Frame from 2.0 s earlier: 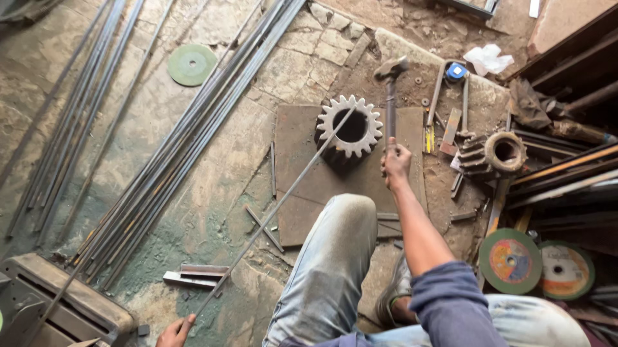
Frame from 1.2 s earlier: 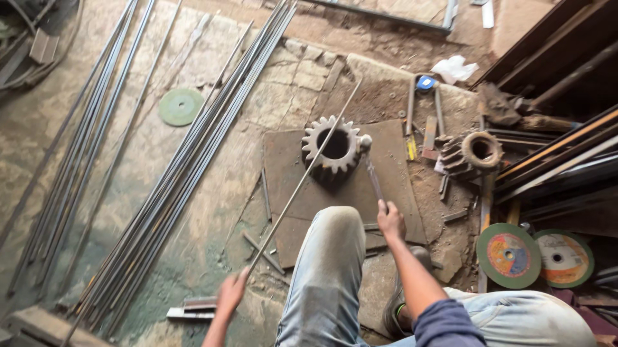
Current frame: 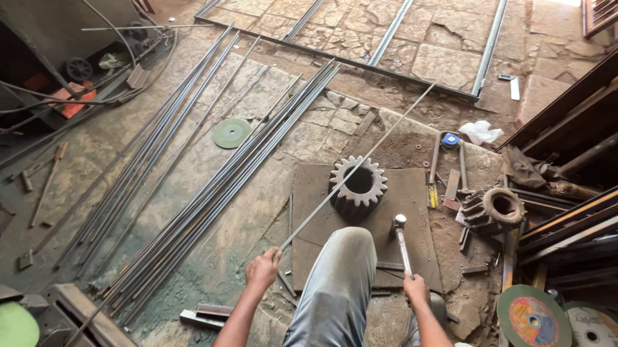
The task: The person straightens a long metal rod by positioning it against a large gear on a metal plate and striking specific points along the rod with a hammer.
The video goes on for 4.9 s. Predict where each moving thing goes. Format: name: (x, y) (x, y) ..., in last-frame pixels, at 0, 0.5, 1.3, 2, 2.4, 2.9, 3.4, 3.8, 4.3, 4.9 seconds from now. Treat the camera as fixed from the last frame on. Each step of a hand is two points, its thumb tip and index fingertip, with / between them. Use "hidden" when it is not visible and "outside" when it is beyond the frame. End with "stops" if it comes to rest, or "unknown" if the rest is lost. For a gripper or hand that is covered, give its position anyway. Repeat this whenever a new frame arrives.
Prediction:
long thin metal rod: (357, 167) (392, 165) (487, 167) (400, 172) (379, 195) (374, 213) (387, 194) (394, 173) (320, 154) (168, 144)
hammer with metal handle: (405, 253) (412, 254) (416, 254) (422, 286) (425, 248) (406, 228) (407, 272) (401, 284) (398, 278) (400, 272)
left hand: (279, 253)/(276, 251) (341, 244)/(338, 256) (494, 209)/(512, 238) (364, 232)/(365, 240) (321, 271)/(318, 276) (282, 327)/(280, 331) (303, 296)/(297, 307) (340, 251)/(332, 254) (295, 194)/(303, 197) (103, 53)/(122, 46)
right hand: (405, 266)/(406, 278) (407, 271)/(416, 257) (433, 260)/(443, 238) (412, 294)/(417, 296) (419, 270)/(417, 273) (401, 251)/(412, 234) (400, 287)/(401, 285) (393, 292)/(395, 296) (388, 286)/(395, 288) (389, 278)/(396, 279)

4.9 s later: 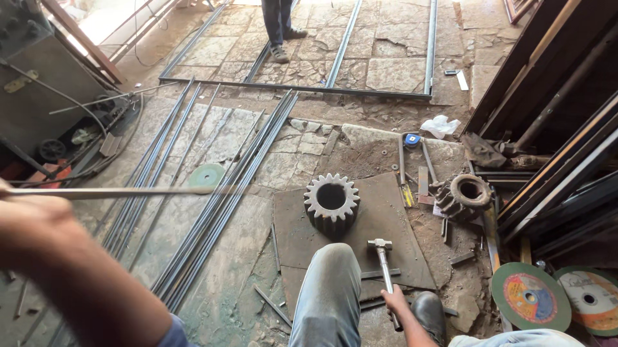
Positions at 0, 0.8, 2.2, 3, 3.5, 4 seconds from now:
long thin metal rod: (130, 192) (294, 211) (383, 197) (335, 192) (352, 190) (329, 239)
hammer with metal handle: (387, 277) (388, 278) (388, 286) (392, 285) (399, 282) (391, 237)
left hand: (59, 124)/(78, 116) (274, 227)/(294, 206) (367, 185)/(388, 198) (299, 301)/(298, 305) (313, 282)/(306, 277) (318, 259)/(314, 258)
right hand: (378, 285)/(385, 284) (380, 286)/(387, 286) (376, 288)/(383, 286) (385, 296)/(391, 298) (396, 297)/(403, 299) (395, 259)/(395, 269)

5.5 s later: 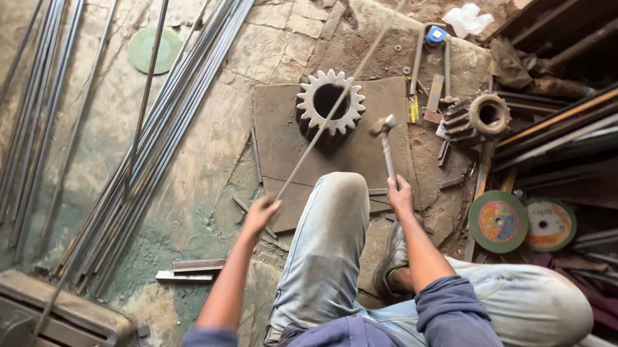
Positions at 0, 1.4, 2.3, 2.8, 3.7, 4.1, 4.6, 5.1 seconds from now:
long thin metal rod: (338, 104) (530, 57) (448, 69) (358, 92) (353, 63) (383, 42) (454, 22) (470, 13)
hammer with metal handle: (390, 162) (389, 160) (393, 187) (392, 145) (373, 166) (372, 169) (375, 182) (360, 141)
left hand: (279, 204)/(278, 198) (522, 97)/(545, 121) (420, 89)/(444, 120) (302, 179)/(303, 184) (294, 177)/(296, 186) (356, 133)/(362, 128) (439, 126)/(460, 73) (464, 106)/(489, 98)
right hand: (389, 178)/(390, 177) (385, 191)/(398, 180) (388, 191)/(387, 194) (393, 168)/(389, 174) (373, 183)/(372, 186) (372, 182)/(381, 181) (369, 180)/(375, 179) (371, 181)/(375, 183)

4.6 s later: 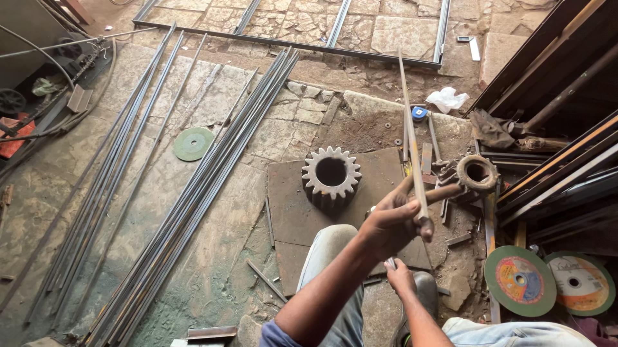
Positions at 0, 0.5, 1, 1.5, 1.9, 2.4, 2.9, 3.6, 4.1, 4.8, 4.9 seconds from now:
long thin metal rod: (410, 130) (421, 124) (423, 124) (429, 131) (449, 136) (439, 138) (345, 162) (244, 177) (169, 188) hidden hidden
hammer with metal handle: (391, 260) (372, 221) (373, 220) (376, 235) (379, 237) (376, 233) (388, 250) (382, 240) (385, 232) (381, 220) (380, 219)
left hand: (413, 203)/(427, 162) (431, 186)/(454, 179) (432, 192)/(457, 177) (436, 185)/(456, 200) (456, 175)/(478, 198) (446, 173)/(463, 195) (296, 238)/(294, 253) (259, 337)/(262, 346) (181, 287)/(173, 296) (192, 283)/(179, 284) (191, 285)/(170, 286)
right hand: (385, 259)/(391, 257) (386, 259)/(392, 262) (384, 255)/(393, 262) (382, 268)/(390, 268) (382, 270)/(395, 264) (386, 270)/(394, 270) (388, 267)/(393, 271) (380, 255)/(386, 260) (382, 246)/(386, 250) (388, 243)/(391, 247) (390, 246)/(394, 250)

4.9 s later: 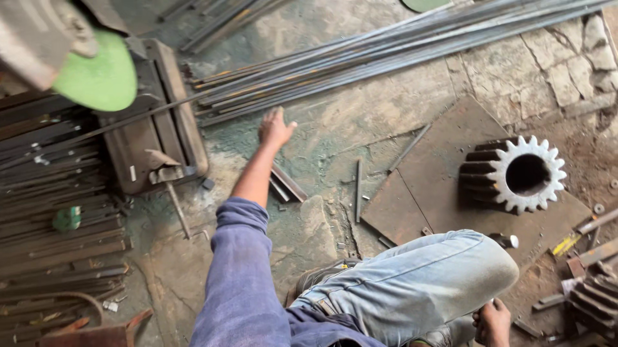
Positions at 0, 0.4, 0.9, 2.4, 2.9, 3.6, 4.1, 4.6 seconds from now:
hammer with metal handle: (502, 262) (494, 264) (486, 267) (476, 265) (478, 263) (485, 265) (501, 275) (495, 272)
long thin metal rod: hidden (359, 86) (409, 86) (573, 177) (555, 191) (556, 193) (583, 187) (590, 204)
left hand: (296, 123)/(281, 105) (297, 128)/(281, 106) (292, 121)/(287, 117) (420, 189)/(417, 183) (386, 191)/(380, 189) (397, 193)/(388, 192) (427, 194)/(431, 187) (417, 201)/(425, 202)
right hand: (482, 288)/(477, 291) (478, 302)/(482, 304) (471, 295)/(476, 295) (467, 272)/(466, 275) (467, 271)/(469, 272) (472, 265)/(481, 264) (501, 287)/(502, 279) (516, 277)/(518, 274)

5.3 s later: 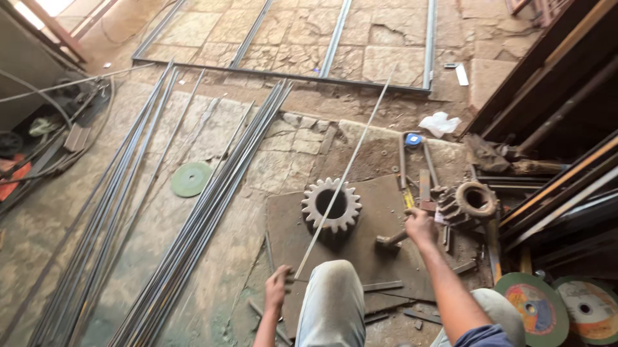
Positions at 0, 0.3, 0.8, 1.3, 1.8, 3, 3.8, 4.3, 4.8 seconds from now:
hammer with metal handle: (396, 238) (392, 229) (399, 237) (404, 240) (405, 243) (405, 242) (387, 239) (412, 249) (411, 258)
long thin metal rod: (346, 172) (357, 158) (357, 158) (357, 158) (357, 158) (364, 157) (456, 122) (390, 144) (331, 215)
left hand: (283, 266)/(292, 266) (290, 287)/(295, 294) (320, 302)/(325, 312) (344, 302)/(344, 308) (264, 217)/(289, 204) (313, 245)/(320, 253) (477, 164)/(496, 186) (370, 213)/(374, 222) outside
right hand: (411, 216)/(407, 210) (396, 220)/(391, 214) (403, 244)/(395, 233) (413, 245)/(405, 233) (428, 230)/(415, 229) (418, 225)/(411, 225) (426, 229)/(419, 226) (430, 234)/(420, 233) (425, 267)/(423, 255)

